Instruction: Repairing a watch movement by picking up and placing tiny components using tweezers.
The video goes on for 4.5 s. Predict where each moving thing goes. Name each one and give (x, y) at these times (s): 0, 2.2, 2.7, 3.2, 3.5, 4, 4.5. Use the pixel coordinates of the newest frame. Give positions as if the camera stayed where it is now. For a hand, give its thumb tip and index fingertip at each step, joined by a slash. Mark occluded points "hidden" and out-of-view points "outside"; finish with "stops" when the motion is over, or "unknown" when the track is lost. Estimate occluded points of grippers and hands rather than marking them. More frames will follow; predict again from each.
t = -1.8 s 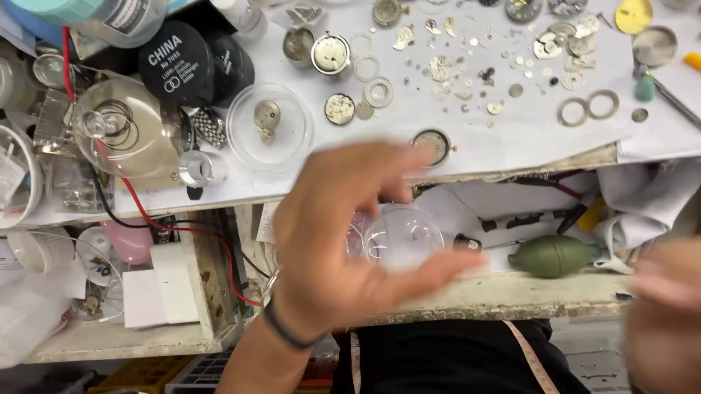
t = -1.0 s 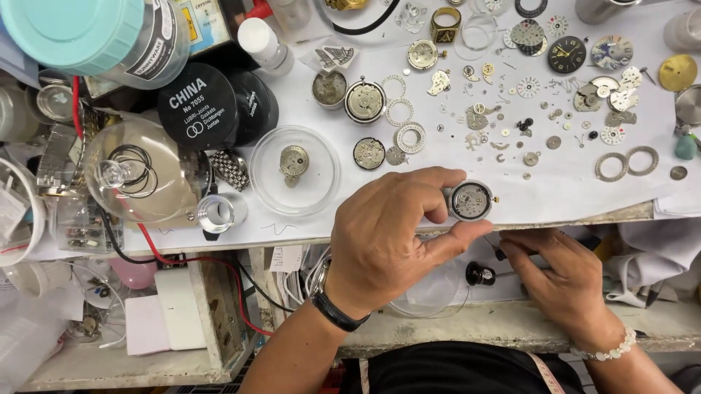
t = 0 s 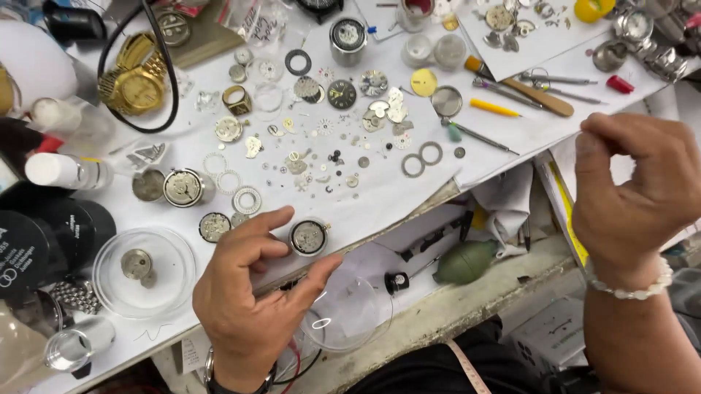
steel tweezers: hidden (447, 226) (475, 244) (507, 264) (525, 275) (532, 234) (685, 270)
dark-framed eyeglasses: hidden hidden hidden hidden outside (435, 379) (700, 227)
right hand: (591, 128)/(593, 132) (449, 211)/(439, 189) unknown

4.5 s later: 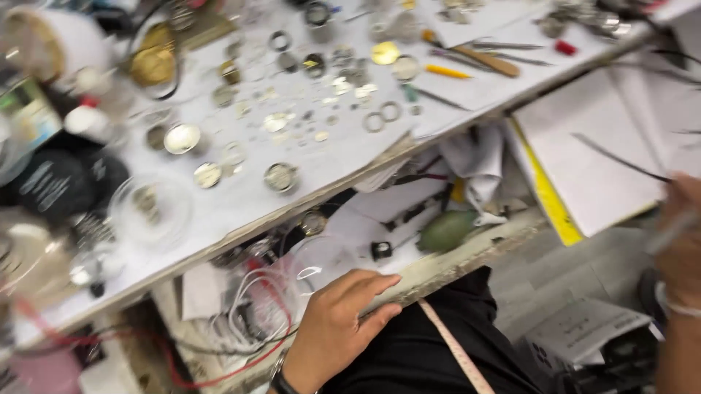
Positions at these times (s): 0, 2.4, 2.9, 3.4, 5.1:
dark-framed eyeglasses: (670, 181) (689, 120) (689, 120) hidden hidden
left hand: (400, 308)/(397, 279) (393, 302)/(393, 273) (390, 304)/(389, 275) (395, 327)/(379, 264) unknown

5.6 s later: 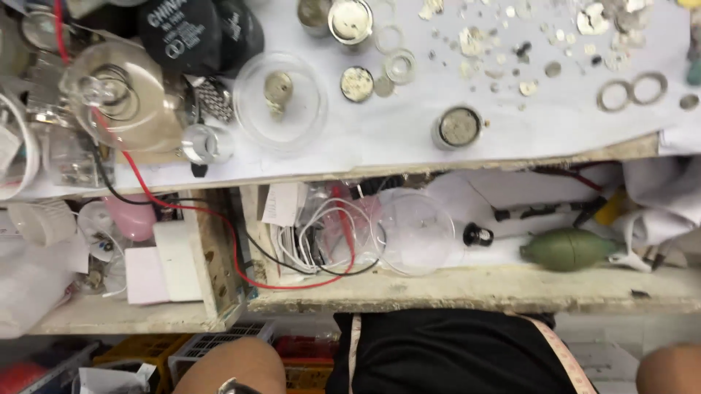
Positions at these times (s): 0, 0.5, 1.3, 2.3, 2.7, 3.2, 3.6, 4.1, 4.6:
steel tweezers: hidden hidden (609, 170) (581, 150) stops
tiny dark watch wheel: hidden hidden hidden (530, 59) (527, 52) (534, 50) stops

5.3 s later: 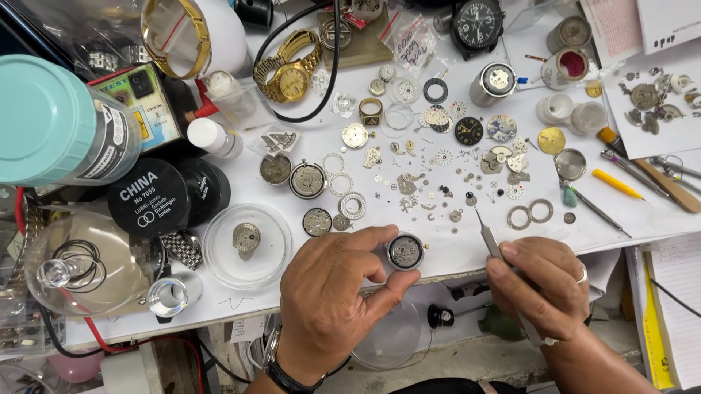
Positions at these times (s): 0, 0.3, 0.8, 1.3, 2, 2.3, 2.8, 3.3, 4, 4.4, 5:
steel tweezers: (508, 279) (507, 275) (542, 278) (520, 281) (458, 256) (461, 261) (511, 300) (515, 305) (511, 300) (503, 293) (503, 290)
tiny dark watch wheel: (470, 196) (470, 197) (457, 215) (421, 210) (364, 202) (369, 202) (460, 231) stops
left hand: (418, 266)/(372, 275) (416, 263)/(373, 274) (417, 380)/(371, 282) outside/(275, 268) outside/(274, 246) outside/(277, 250) outside/(297, 247) (295, 381)/(291, 247) (292, 389)/(290, 250) (295, 379)/(293, 254) (296, 376)/(300, 259)
right hand: (496, 259)/(497, 265) (498, 258)/(497, 266) (527, 282)/(541, 273) (488, 266)/(502, 248) (425, 242)/(425, 237) (433, 248)/(432, 246) (500, 292)/(501, 294) (502, 302)/(509, 299) (499, 293)/(497, 294) (493, 292)/(492, 295) (493, 289)/(492, 295)

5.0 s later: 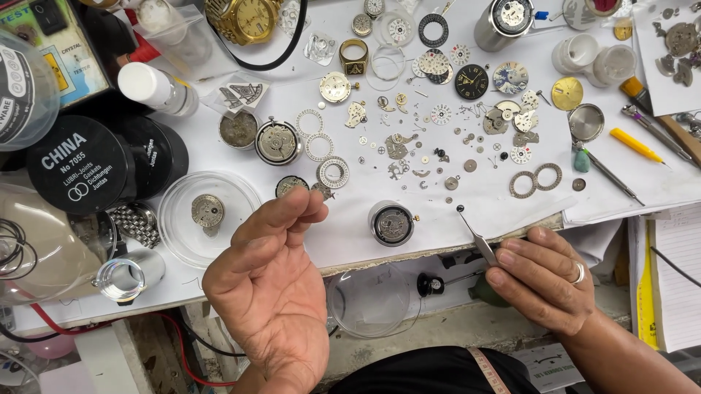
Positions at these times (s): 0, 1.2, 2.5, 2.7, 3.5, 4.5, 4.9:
steel tweezers: (504, 269) (504, 268) (518, 270) (514, 267) (514, 265) (542, 296) (501, 284)
tiny dark watch wheel: (460, 208) (460, 204) (459, 199) (465, 199) (466, 198) (464, 210) (407, 215)
left hand: outside/(272, 250) outside/(276, 251) (271, 391)/(276, 250) outside/(277, 251) outside/(277, 249) (406, 317)/(307, 217) (409, 239)/(343, 191)
right hand: (493, 267)/(493, 274) (494, 268)/(495, 275) (512, 262)/(508, 265) (503, 259)/(506, 265) (503, 255)/(507, 264) (528, 284)/(542, 275) (489, 272)/(489, 273)

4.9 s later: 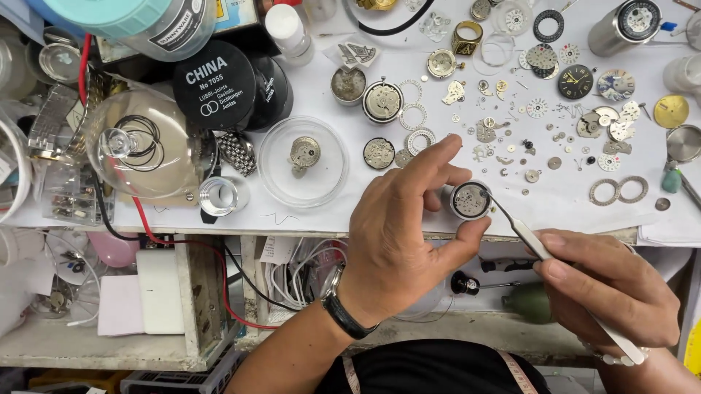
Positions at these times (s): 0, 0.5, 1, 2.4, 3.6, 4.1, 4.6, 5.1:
steel tweezers: (564, 279) (553, 273) (554, 275) (603, 268) (608, 251) (641, 272) outside outside
left hand: (485, 215)/(448, 149) (475, 221)/(450, 145) (476, 224)/(451, 146) (475, 228)/(456, 144) (503, 226)/(480, 124) (497, 235)/(472, 130) (492, 233)/(462, 125) (479, 236)/(441, 128)
right hand: (552, 266)/(554, 266) (545, 263)/(544, 261) (541, 263)/(544, 263) (561, 255)/(581, 248) (589, 231)/(606, 214) (618, 250)/(636, 236) outside outside

